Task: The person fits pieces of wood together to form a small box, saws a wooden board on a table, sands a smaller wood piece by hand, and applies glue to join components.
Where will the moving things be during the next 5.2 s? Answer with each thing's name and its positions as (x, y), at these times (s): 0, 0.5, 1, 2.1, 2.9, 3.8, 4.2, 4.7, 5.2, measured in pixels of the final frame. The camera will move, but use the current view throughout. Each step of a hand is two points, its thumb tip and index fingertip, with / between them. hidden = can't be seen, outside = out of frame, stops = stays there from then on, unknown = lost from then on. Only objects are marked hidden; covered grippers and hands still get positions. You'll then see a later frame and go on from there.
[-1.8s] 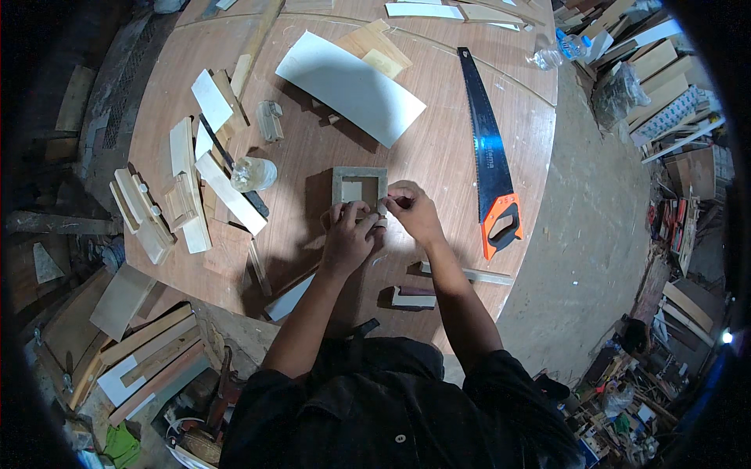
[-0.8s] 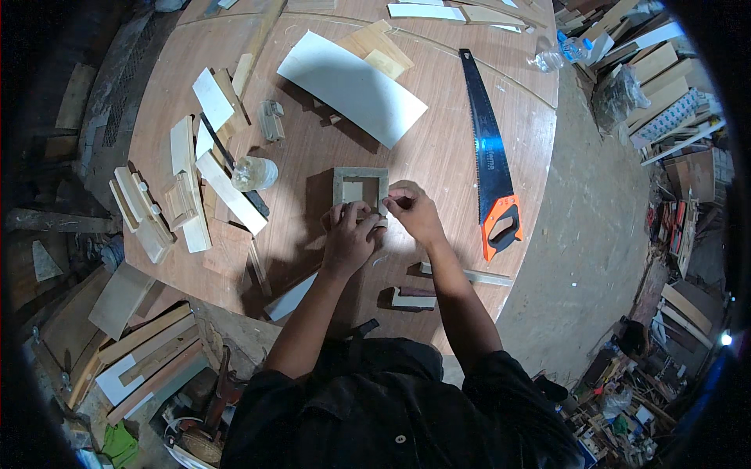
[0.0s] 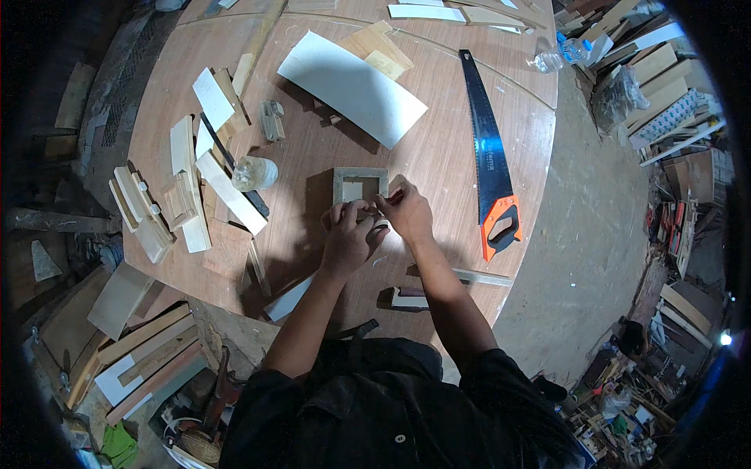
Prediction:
short wooden strip: (384, 192) (390, 192) (410, 200) (431, 235) (426, 232) (418, 231) stops
left hand: (387, 231)/(376, 221) (391, 232)/(380, 220) (406, 244)/(394, 229) (421, 272)/(413, 257) (421, 274)/(413, 252) (412, 267)/(413, 252) (412, 265)/(412, 247) (415, 264)/(416, 243) (417, 260)/(413, 242)
right hand: (378, 200)/(395, 197) (382, 198)/(399, 192) (401, 208)/(416, 198) (418, 239)/(435, 233) (417, 236)/(432, 230) (440, 282)/(445, 264) (442, 276)/(440, 265) stops

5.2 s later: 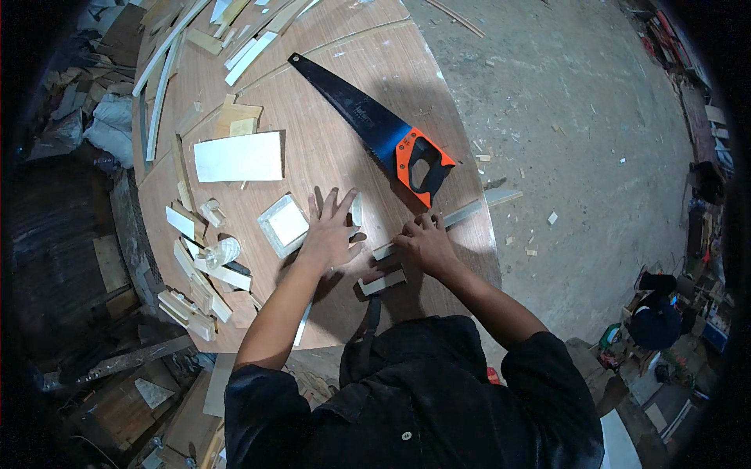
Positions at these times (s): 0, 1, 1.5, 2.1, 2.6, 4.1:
short wooden strip: (357, 210) (357, 210) (357, 221) (358, 234) stops
long pale wooden strip: (431, 229) (375, 190) (363, 191) (353, 193) stops
left hand: (362, 247)/(358, 232) (368, 275)/(356, 269) (369, 273)/(357, 266) (365, 273)/(359, 259) (365, 274)/(355, 267) (365, 264)/(357, 264)
right hand: (408, 248)/(399, 240) (379, 240)/(370, 237) (382, 230)/(365, 212) (370, 231)/(367, 202) (363, 227)/(362, 205) (361, 228)/(366, 212)

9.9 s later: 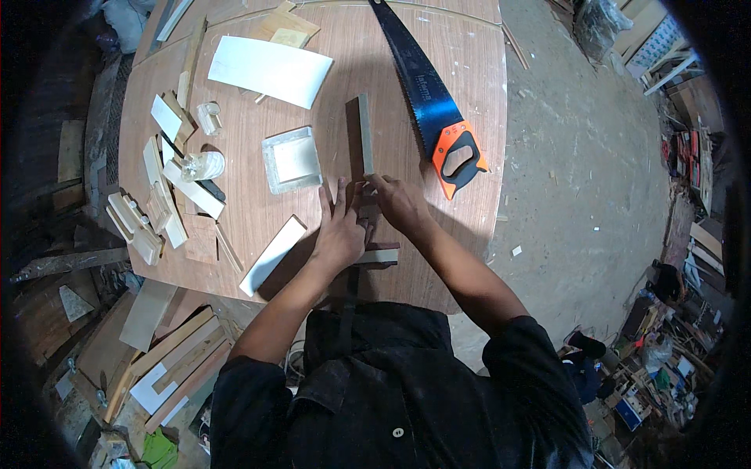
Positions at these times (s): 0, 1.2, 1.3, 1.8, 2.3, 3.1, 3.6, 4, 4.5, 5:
left hand: (368, 230)/(356, 225) (363, 230)/(358, 228) (360, 231)/(354, 229) (355, 222)/(353, 206) (360, 230)/(356, 227) (363, 231)/(354, 231) (367, 227)/(356, 226) (369, 227)/(356, 225) (367, 231)/(352, 224) (363, 229)/(351, 218)

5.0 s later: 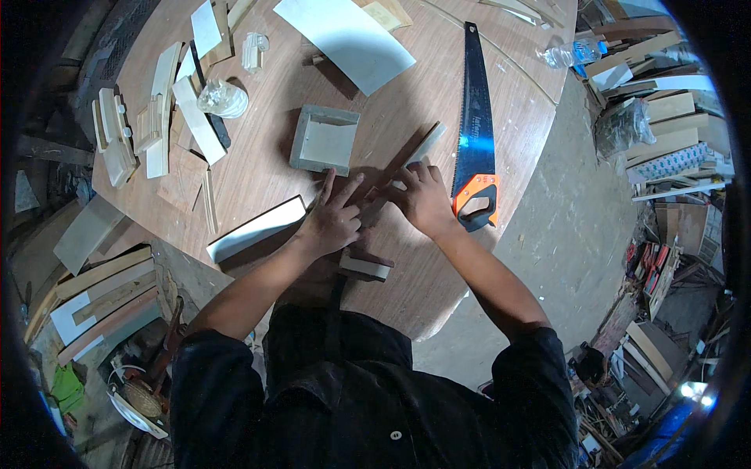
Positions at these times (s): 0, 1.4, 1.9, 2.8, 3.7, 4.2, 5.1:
long pale wooden strip: (402, 170) (403, 169) (411, 181) (494, 361) (504, 462) (496, 455) (412, 265)
left hand: (362, 235)/(354, 219) (366, 233)/(350, 227) (362, 230)/(345, 225) (422, 373)/(433, 356) outside outside/(455, 463) (360, 309)/(358, 287)
right hand: (391, 197)/(385, 189) (394, 194)/(384, 187) (398, 201)/(386, 191) (452, 370)/(459, 364) outside/(486, 463) outside/(475, 458) (482, 251)/(488, 234)

